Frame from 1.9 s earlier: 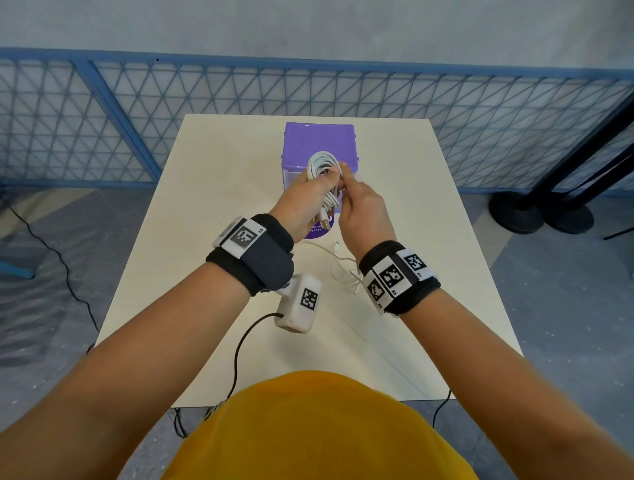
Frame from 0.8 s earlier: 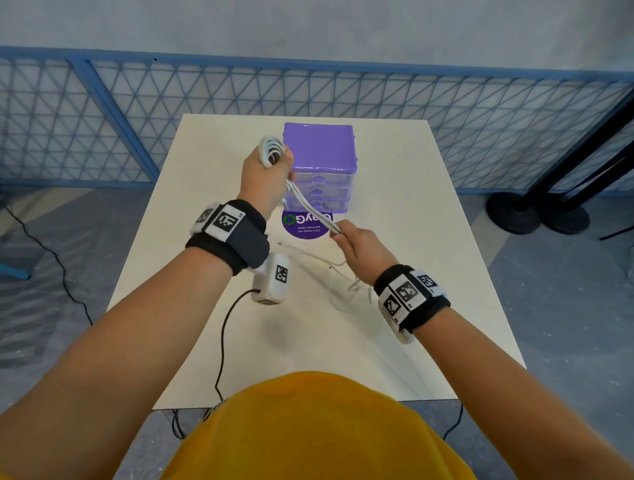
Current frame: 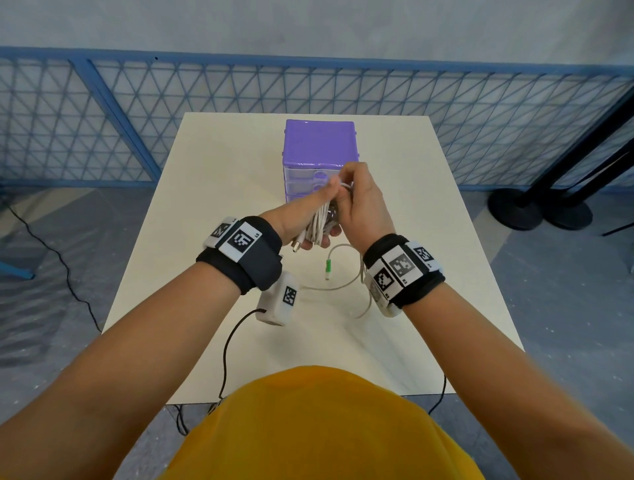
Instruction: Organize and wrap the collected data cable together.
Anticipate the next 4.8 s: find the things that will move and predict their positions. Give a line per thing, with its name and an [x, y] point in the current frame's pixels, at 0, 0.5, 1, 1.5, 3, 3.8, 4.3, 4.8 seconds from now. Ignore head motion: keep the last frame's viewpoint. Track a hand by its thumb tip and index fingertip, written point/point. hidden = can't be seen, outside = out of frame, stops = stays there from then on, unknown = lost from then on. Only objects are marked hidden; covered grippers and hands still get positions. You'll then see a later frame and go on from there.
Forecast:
bundle of white data cables: [321, 218] [328, 212] [327, 194] [327, 191] [301, 179] [270, 187] [267, 189] [263, 194]
left hand: [351, 187]/[342, 222] [336, 189]/[350, 216] [329, 174]/[348, 190] [342, 179]/[347, 190] [324, 175]/[319, 174] [284, 175]/[281, 173] [280, 180]/[275, 175] [276, 187]/[272, 181]
right hand: [336, 185]/[333, 179] [348, 182]/[340, 188] [353, 188]/[348, 194] [348, 196]/[342, 194] [327, 215]/[327, 202] [334, 243]/[336, 237] [343, 244]/[340, 248] [353, 224]/[350, 231]

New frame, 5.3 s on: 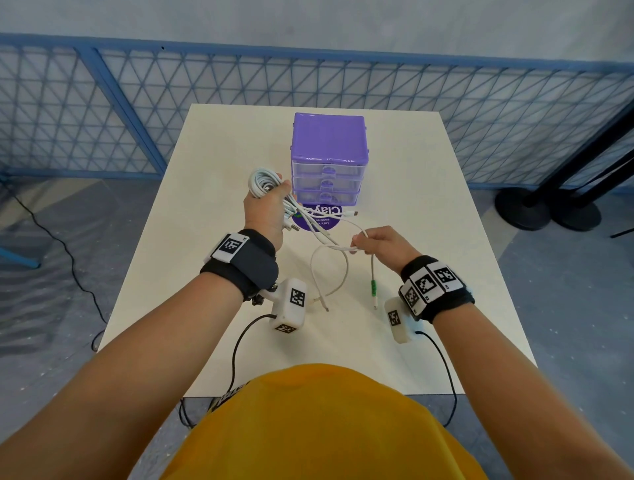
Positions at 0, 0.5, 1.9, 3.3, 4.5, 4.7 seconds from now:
bundle of white data cables: [275, 191] [280, 190] [269, 193] [321, 198] [317, 242] [323, 235]
left hand: [290, 183]/[286, 178] [296, 184]/[293, 180] [285, 185]/[280, 178] [336, 174]/[336, 197] [344, 247]/[343, 249] [340, 244]/[344, 242]
right hand: [350, 237]/[348, 250] [357, 236]/[355, 244] [386, 244]/[383, 246] [340, 194]/[336, 192] [338, 220]/[334, 209] [336, 207]/[337, 205]

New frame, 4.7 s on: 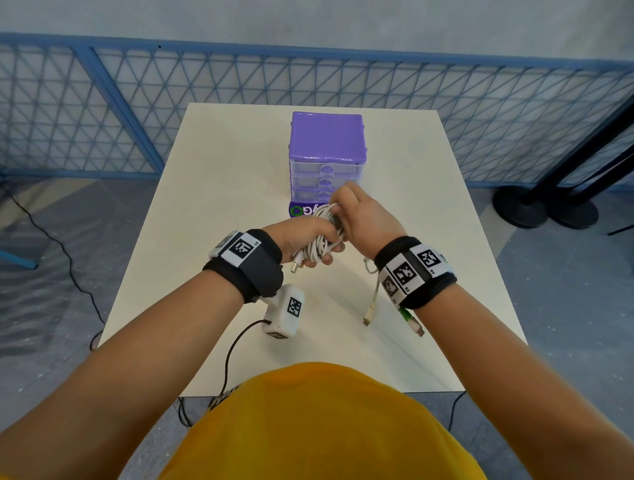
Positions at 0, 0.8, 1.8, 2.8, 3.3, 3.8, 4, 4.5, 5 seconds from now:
bundle of white data cables: [321, 234] [319, 224] [323, 207] [310, 217] [314, 212] [332, 220] [328, 222] [331, 225] [339, 231]
left hand: [339, 242]/[342, 240] [337, 212]/[338, 230] [335, 190]/[342, 200] [312, 201]/[319, 204] [329, 206]/[332, 215] [365, 198]/[358, 221] [352, 210]/[350, 223] [346, 224]/[353, 218] [354, 250]/[357, 246]
right hand: [334, 205]/[335, 204] [344, 198]/[340, 191] [338, 235]/[334, 224] [325, 233]/[324, 211] [356, 204]/[347, 219] [338, 225]/[335, 230] [340, 232]/[334, 229] [347, 203]/[340, 208] [346, 197]/[342, 196]

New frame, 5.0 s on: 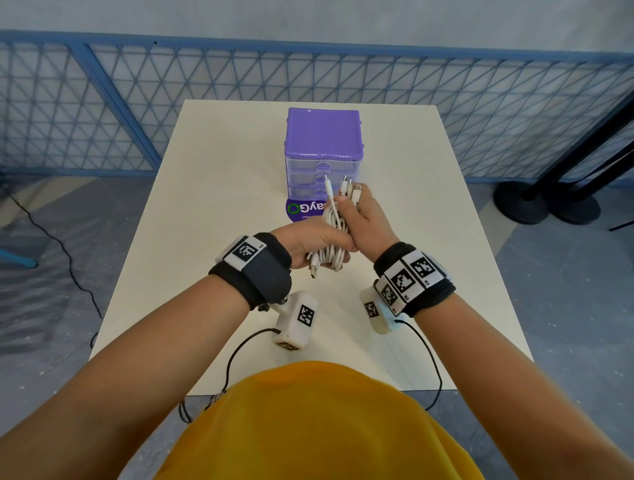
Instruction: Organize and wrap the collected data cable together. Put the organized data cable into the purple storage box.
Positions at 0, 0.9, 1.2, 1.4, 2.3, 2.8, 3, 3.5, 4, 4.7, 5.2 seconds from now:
bundle of white data cables: [334, 230] [351, 239] [357, 239] [352, 235] [287, 198] [291, 203] [295, 204] [310, 167] [319, 167] [328, 168] [329, 164]
clear plastic drawer: [323, 166] [323, 166] [323, 166] [323, 166] [322, 167] [323, 178] [324, 181] [329, 183] [340, 157] stops
left hand: [349, 248]/[353, 244] [370, 259]/[376, 253] [374, 256]/[379, 253] [370, 244]/[374, 237] [302, 207]/[304, 201] [308, 212]/[309, 210] [313, 211]/[313, 210] [322, 178]/[312, 176] [319, 171]/[316, 175] [328, 179]/[317, 169] [329, 163]/[315, 163]
right hand: [341, 195]/[337, 193] [348, 203]/[350, 205] [367, 195]/[363, 202] [381, 203]/[372, 208] [321, 170]/[316, 171] [326, 193]/[319, 193] [342, 195]/[344, 206] [347, 194]/[354, 187] [340, 160]/[342, 141] [336, 167]/[340, 149] [333, 167]/[340, 152]

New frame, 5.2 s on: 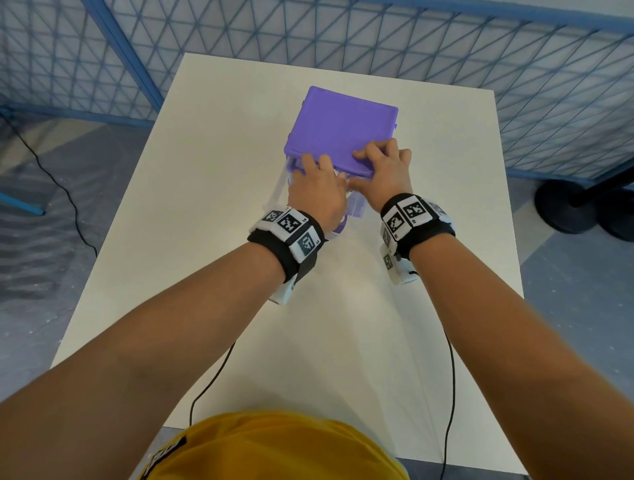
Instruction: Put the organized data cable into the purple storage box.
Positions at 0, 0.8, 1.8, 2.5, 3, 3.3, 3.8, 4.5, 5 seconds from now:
clear plastic drawer: [349, 202] [349, 202] [349, 202] [349, 202] [333, 199] [335, 201] [332, 192] [340, 188] [334, 177]
left hand: [338, 176]/[323, 171] [334, 197]/[332, 175] [342, 194]/[339, 176] [330, 200]/[335, 170] [324, 190]/[324, 178] [330, 201]/[331, 178] [322, 192]/[342, 180] [334, 171]/[330, 167] [335, 179]/[336, 189]
right hand: [345, 180]/[356, 160] [357, 182]/[358, 155] [351, 174]/[356, 157] [354, 172]/[357, 156] [354, 172]/[358, 153] [353, 172]/[358, 154] [354, 168]/[357, 154] [361, 165]/[356, 154] [363, 164]/[357, 154]

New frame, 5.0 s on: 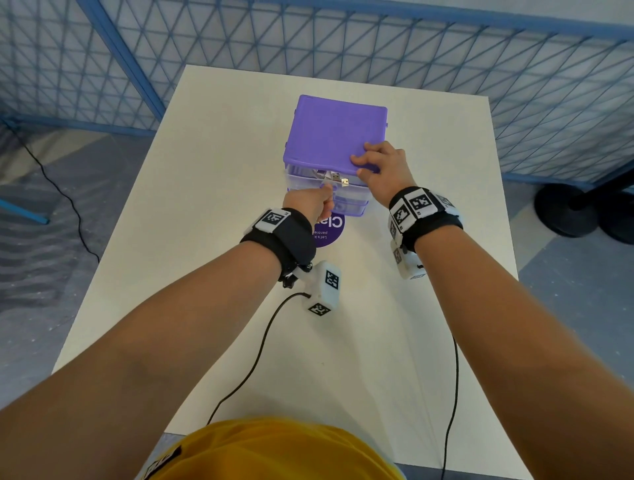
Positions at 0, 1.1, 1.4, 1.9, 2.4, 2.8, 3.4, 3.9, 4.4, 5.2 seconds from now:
bundle of white data cables: [332, 177] [332, 177] [332, 177] [332, 177] [332, 177] [332, 177] [337, 183] [349, 181] [335, 181] [328, 178]
clear plastic drawer: [328, 182] [331, 180] [330, 182] [326, 182] [327, 182] [323, 189] [348, 193] [348, 193] [348, 193] [326, 186]
left hand: [331, 185]/[333, 194] [315, 176]/[296, 147] [314, 179]/[294, 150] [325, 185]/[331, 192] [324, 182]/[329, 184] [323, 195]/[329, 202] [321, 172]/[319, 188] [340, 172]/[333, 185] [359, 199]/[341, 179] [329, 187]/[333, 198]
right hand: [358, 170]/[353, 160] [349, 186]/[353, 161] [349, 185]/[352, 164] [356, 157]/[354, 139] [358, 158]/[351, 142] stops

